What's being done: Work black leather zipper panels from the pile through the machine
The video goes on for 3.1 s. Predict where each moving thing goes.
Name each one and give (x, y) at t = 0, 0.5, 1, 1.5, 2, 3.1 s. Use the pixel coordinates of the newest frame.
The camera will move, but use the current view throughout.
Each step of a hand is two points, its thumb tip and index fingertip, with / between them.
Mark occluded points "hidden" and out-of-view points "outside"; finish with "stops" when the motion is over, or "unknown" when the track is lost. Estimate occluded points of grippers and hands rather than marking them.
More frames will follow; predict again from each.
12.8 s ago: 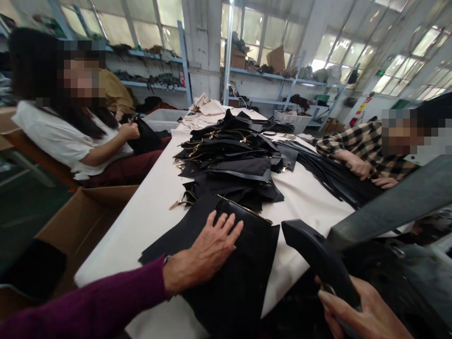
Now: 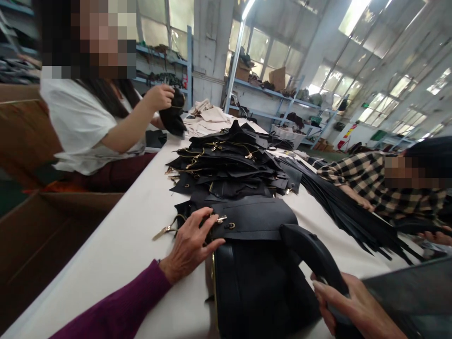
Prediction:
black leather panel with gold zipper: (254, 262) (248, 260) (242, 270) (240, 270) (244, 280) (269, 294)
black curved handheld tool: (315, 257) (347, 292) (281, 295) (272, 255) (247, 266) outside
left hand: (222, 238)/(219, 219) (219, 236)/(220, 235) (210, 226)/(210, 233) (215, 231)/(213, 242) (214, 234)/(213, 241) (227, 256)/(225, 259)
right hand: (310, 275)/(322, 306) (344, 328)/outside outside (255, 282)/(269, 304) (239, 296)/(250, 308) unknown

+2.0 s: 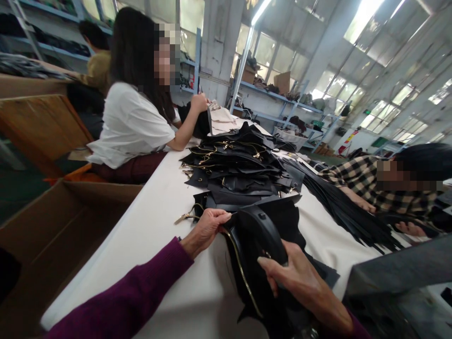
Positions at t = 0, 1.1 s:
black leather panel with gold zipper: (260, 252) (279, 268)
black curved handheld tool: (266, 238) outside
left hand: (235, 216)/(232, 224) (243, 236)/(241, 239)
right hand: (261, 258)/(269, 268) outside

